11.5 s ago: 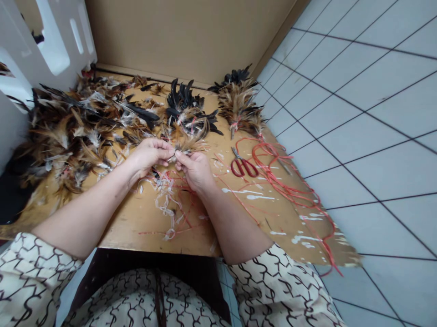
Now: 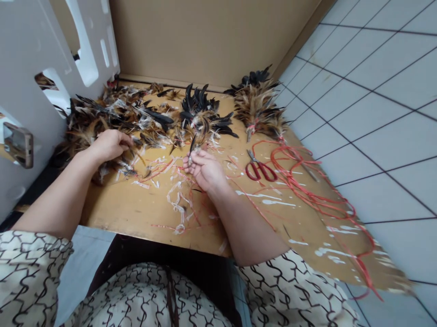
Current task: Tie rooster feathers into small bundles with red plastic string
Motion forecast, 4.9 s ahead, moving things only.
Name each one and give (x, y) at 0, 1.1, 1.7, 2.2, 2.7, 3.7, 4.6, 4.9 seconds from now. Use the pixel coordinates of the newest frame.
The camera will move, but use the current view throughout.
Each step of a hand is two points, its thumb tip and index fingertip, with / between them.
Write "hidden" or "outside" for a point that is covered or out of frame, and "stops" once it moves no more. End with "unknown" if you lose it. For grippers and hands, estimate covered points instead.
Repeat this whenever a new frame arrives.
small bunch of brown feathers: (196, 143) (192, 144) (193, 143) (192, 145) (187, 145) (189, 144) (173, 145) (173, 145)
left hand: (127, 149)/(133, 149) (137, 156)/(141, 158) (171, 142)/(167, 139) (187, 151)/(181, 148) (185, 153)/(181, 150) (191, 154)/(184, 152) (190, 156)/(178, 157) (185, 158)/(176, 159)
right hand: (188, 153)/(189, 155) (183, 155)/(186, 158) (182, 152)/(187, 156) (184, 151)/(185, 155) (179, 153)/(180, 158) (181, 154)/(183, 158) (175, 160)/(175, 167) (174, 163)/(171, 168)

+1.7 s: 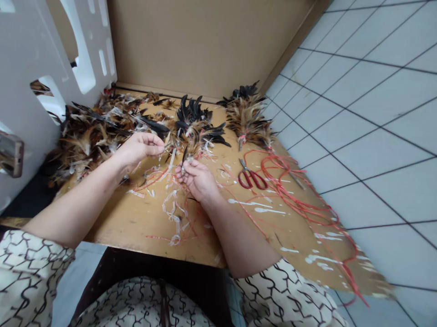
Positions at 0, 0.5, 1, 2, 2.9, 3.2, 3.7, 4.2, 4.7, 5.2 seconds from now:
small bunch of brown feathers: (188, 152) (187, 154) (182, 154) (184, 154) (168, 153) (168, 154) (176, 152) (177, 151) (179, 151) (176, 152)
left hand: (166, 151)/(162, 148) (182, 160)/(176, 157) (180, 161)/(176, 158) (186, 163)/(179, 161) (185, 165)/(173, 166) (180, 167)/(171, 168) (124, 144)/(128, 143) (113, 146)/(116, 141) (119, 144)/(124, 140) (134, 134)/(133, 138)
right hand: (177, 161)/(182, 165) (179, 160)/(180, 164) (174, 161)/(175, 167) (176, 162)/(178, 167) (170, 168)/(170, 175) (169, 172)/(166, 176) (173, 164)/(175, 170) stops

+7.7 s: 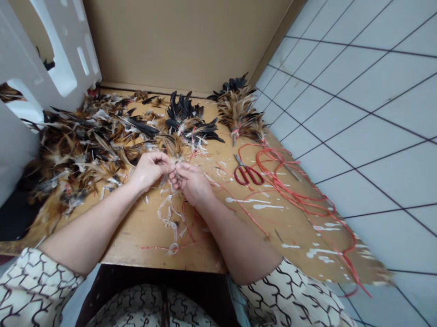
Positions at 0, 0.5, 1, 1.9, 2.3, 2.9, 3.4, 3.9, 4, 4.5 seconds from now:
left hand: (183, 166)/(173, 166) (175, 158)/(167, 157) (147, 156)/(150, 158) (138, 150)/(142, 153) (139, 152)/(143, 146) (141, 153)/(145, 153) (141, 149)/(142, 151) (143, 156)/(146, 156) (141, 158)/(146, 158) (146, 151)/(146, 152)

